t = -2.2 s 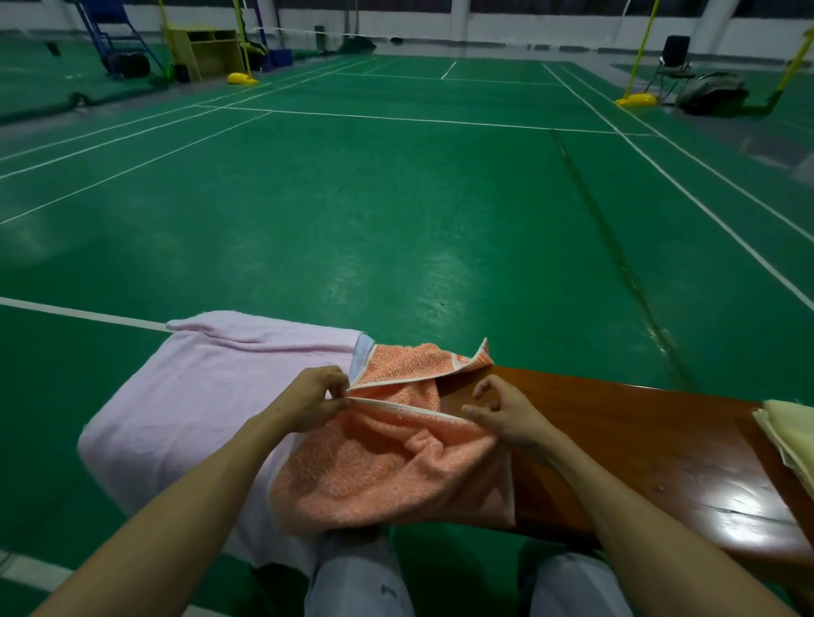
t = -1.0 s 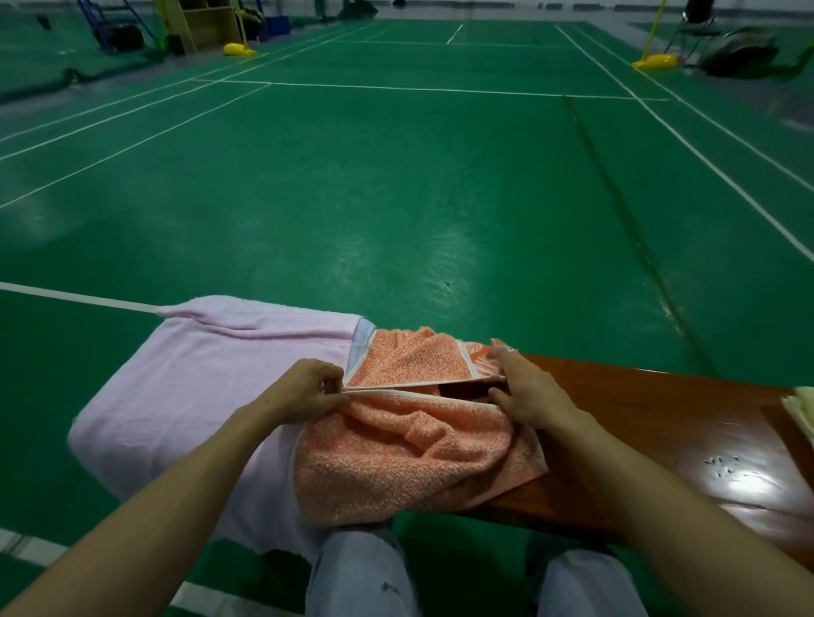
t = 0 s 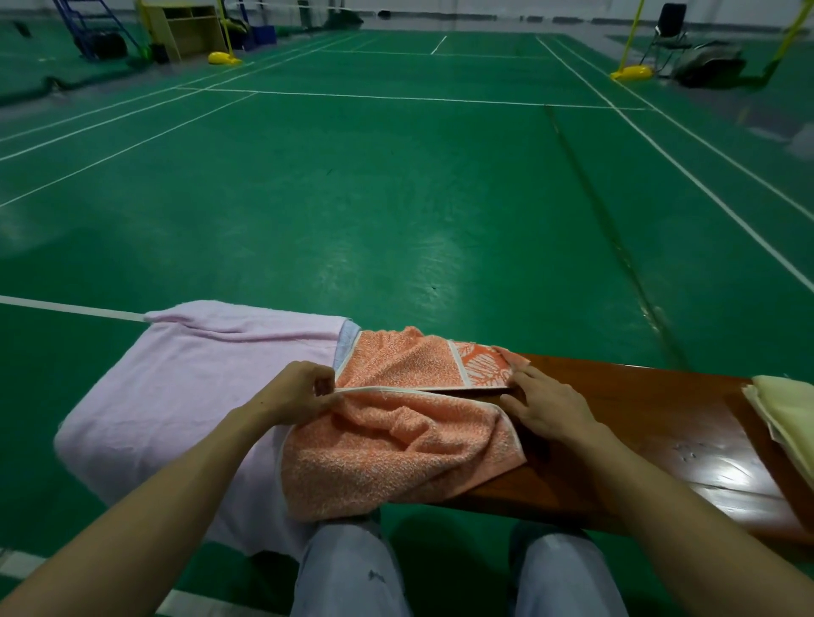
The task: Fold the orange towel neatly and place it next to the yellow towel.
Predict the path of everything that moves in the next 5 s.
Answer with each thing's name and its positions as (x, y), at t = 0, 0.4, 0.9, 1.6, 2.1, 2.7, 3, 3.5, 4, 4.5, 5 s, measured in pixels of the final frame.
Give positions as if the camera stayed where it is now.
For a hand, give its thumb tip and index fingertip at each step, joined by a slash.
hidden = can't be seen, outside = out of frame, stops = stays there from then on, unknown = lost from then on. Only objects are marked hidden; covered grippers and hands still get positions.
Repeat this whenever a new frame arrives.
orange towel: (401, 424) (400, 424) (403, 423) (403, 423) (407, 419) (410, 418) (426, 421) (461, 364) (488, 329) (476, 298) (474, 331)
left hand: (344, 396)/(333, 401) (347, 394)/(338, 397) (341, 390)/(330, 388) (331, 373)/(332, 369) (331, 356)/(333, 357) (325, 360)/(327, 358) (328, 345)/(332, 344) (363, 262)/(365, 258) (403, 258)/(400, 249) (398, 279)/(398, 274) (374, 316)/(377, 311)
right hand: (495, 394)/(503, 377) (517, 411)/(516, 387) (514, 422)/(524, 383) (513, 440)/(523, 404) (517, 434)/(523, 392) (526, 424)/(523, 391) (545, 399)/(550, 370) (566, 308)/(576, 285) (577, 282)/(591, 263) (565, 298)/(579, 282) (564, 348)/(575, 327)

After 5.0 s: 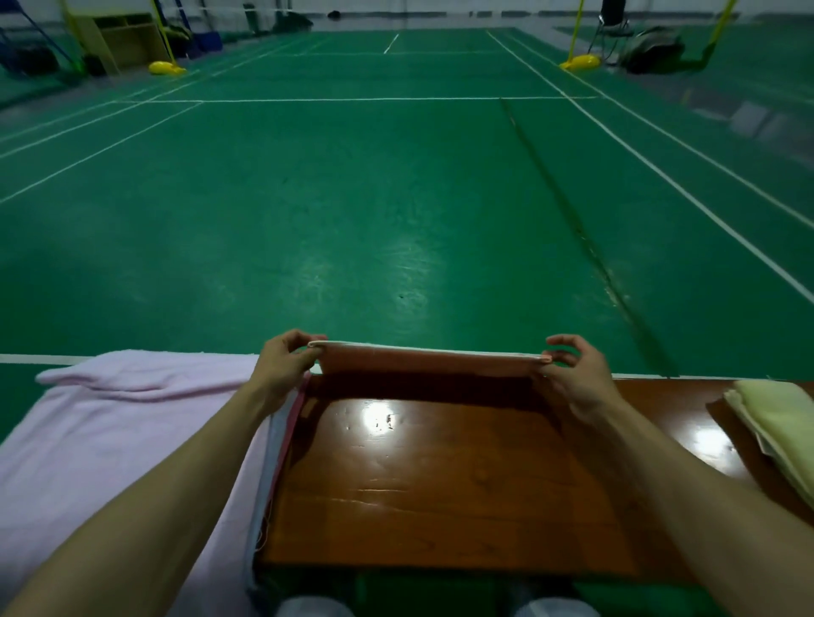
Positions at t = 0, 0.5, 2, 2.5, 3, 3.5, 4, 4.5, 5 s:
orange towel: (432, 361) (426, 400) (434, 452) (437, 439) (446, 438) (456, 444) stops
left hand: (320, 352)/(321, 347) (302, 412)/(300, 412) (310, 377)/(306, 381) (325, 373)/(316, 376) (422, 368)/(424, 361) (534, 362)/(529, 363) (546, 368)/(533, 369) (554, 371)/(532, 366) (555, 389)/(530, 371)
right hand: (534, 368)/(544, 343) (550, 410)/(562, 387) (553, 396)/(564, 372) (528, 390)/(543, 372) (556, 415)/(571, 397) (534, 444)/(563, 417) (540, 452)/(571, 425) (552, 457)/(589, 432) (558, 471)/(600, 446)

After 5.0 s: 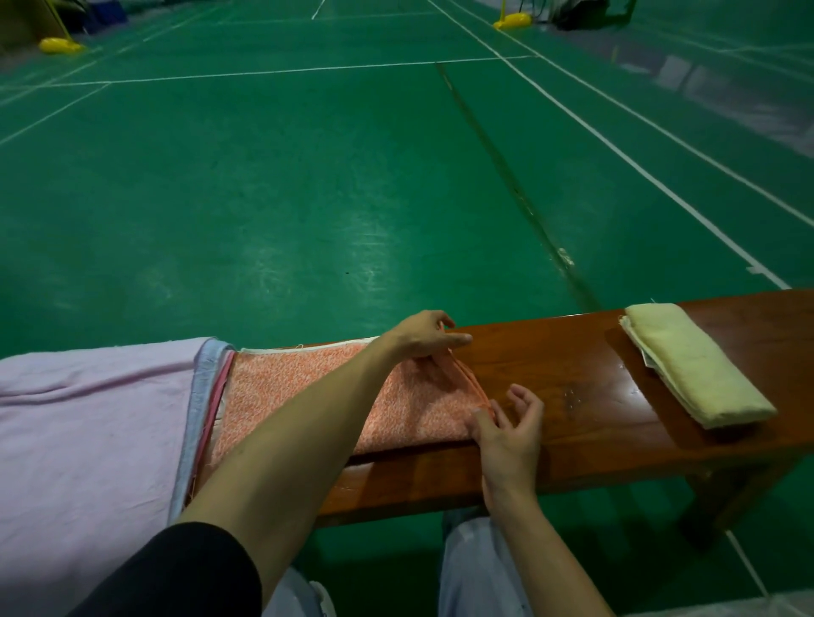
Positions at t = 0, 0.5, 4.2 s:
orange towel: (388, 401) (371, 401) (375, 406)
left hand: (471, 335)/(452, 323) (444, 333)/(437, 317) (366, 438)/(355, 357)
right hand: (472, 407)/(509, 380) (479, 395)/(505, 378) (373, 461)/(372, 358)

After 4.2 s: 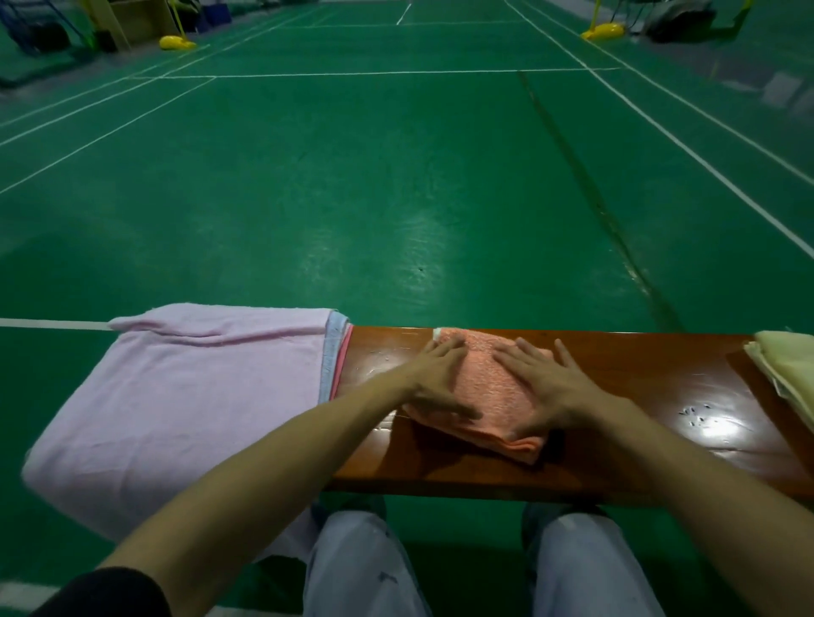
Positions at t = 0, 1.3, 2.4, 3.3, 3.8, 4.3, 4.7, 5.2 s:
orange towel: (483, 392) (544, 397) (549, 395) (556, 421) (554, 437) (557, 450) (559, 455) (554, 459)
left hand: (480, 419)/(466, 343) (492, 419)/(506, 339) (491, 332)/(487, 322) (478, 340)/(470, 337) (489, 392)/(466, 334) (482, 416)/(496, 388) (487, 420)/(495, 394) (528, 405)/(538, 386)
right hand: (494, 439)/(487, 346) (539, 436)/(543, 346) (550, 335)/(574, 319) (570, 359)/(586, 341) (568, 395)/(591, 350) (559, 431)/(567, 378) (538, 390)/(550, 350) (510, 423)/(518, 387)

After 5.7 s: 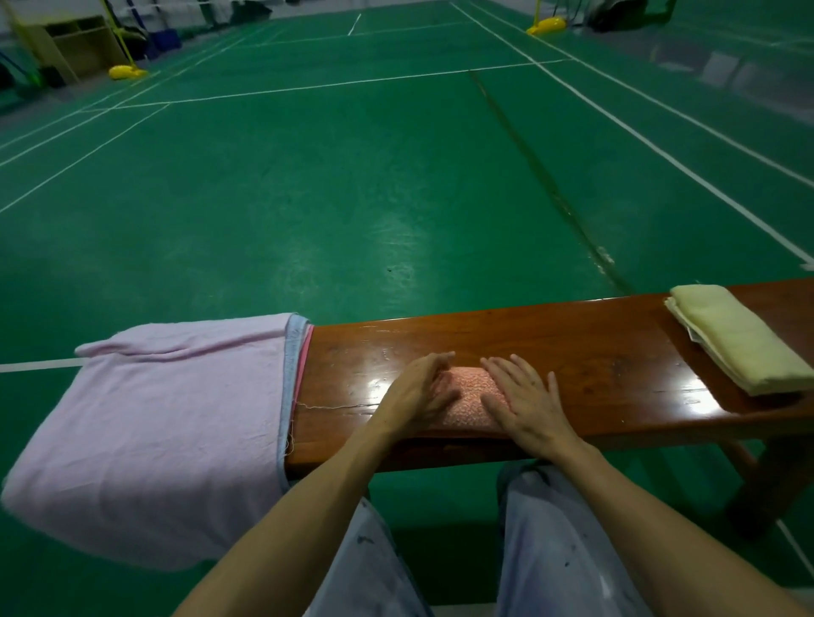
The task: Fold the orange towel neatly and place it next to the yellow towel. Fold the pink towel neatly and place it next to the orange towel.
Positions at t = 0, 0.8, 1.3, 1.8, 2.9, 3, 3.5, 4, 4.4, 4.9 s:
orange towel: (468, 399) (552, 352) (672, 337) (686, 334) (662, 332) stops
pink towel: (159, 430) (159, 430) (159, 430) (159, 430) (159, 430) (159, 430) (159, 430) (165, 437) (161, 437) (200, 437)
left hand: (460, 388)/(452, 359) (523, 348)/(528, 316) (634, 316)/(654, 300) (661, 309)/(665, 300) (338, 375)/(322, 334) (308, 378)/(291, 337) (261, 393)/(248, 360) (252, 392)/(243, 363) (240, 381)/(238, 361) (246, 352)/(246, 337)
right hand: (486, 395)/(481, 355) (578, 366)/(576, 340) (672, 353)/(696, 333) (684, 343)/(718, 325) (367, 373)/(389, 348) (333, 378)/(353, 355) (260, 413)/(282, 378) (245, 407)/(263, 371) (246, 417)/(264, 377) (302, 341)/(316, 316)

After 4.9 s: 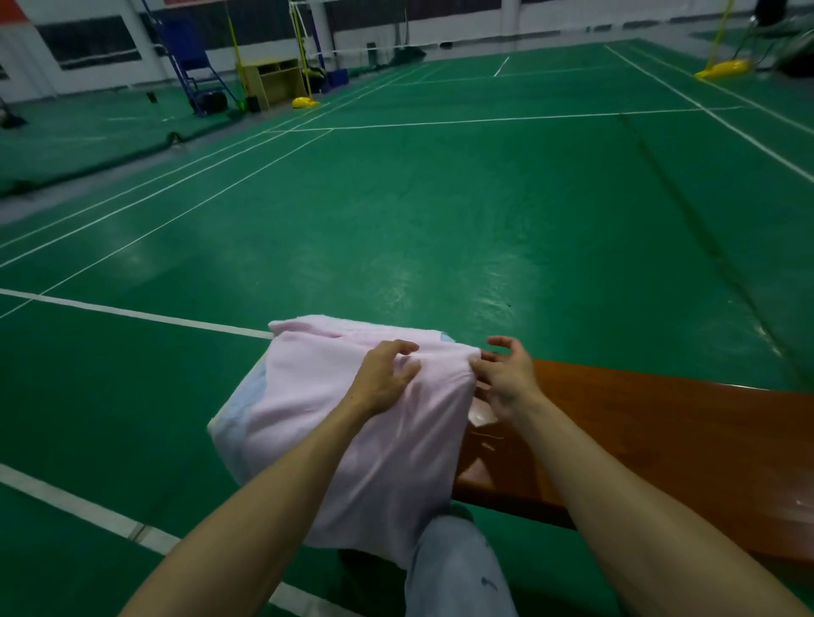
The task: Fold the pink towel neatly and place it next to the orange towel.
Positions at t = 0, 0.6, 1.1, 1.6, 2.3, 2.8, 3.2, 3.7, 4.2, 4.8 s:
pink towel: (356, 426) (508, 414) (554, 439) (550, 449) (538, 451) (521, 453) (512, 446) (498, 442) (493, 438) (493, 433)
left hand: (416, 361)/(415, 347) (591, 400)/(587, 379) (650, 419)/(657, 397) (601, 422)/(600, 409) (566, 422)/(564, 415) (528, 411)/(519, 405) (497, 403)/(483, 402) (454, 397)/(442, 397) (415, 395)/(407, 397) (364, 388)/(358, 391)
right hand: (466, 364)/(482, 342) (655, 399)/(678, 383) (648, 412)/(661, 393) (592, 435)/(603, 393) (566, 439)/(580, 388) (562, 434)/(558, 396) (547, 416)/(556, 397) (514, 400)/(531, 396) (513, 405)/(531, 402) (524, 383)/(531, 372)

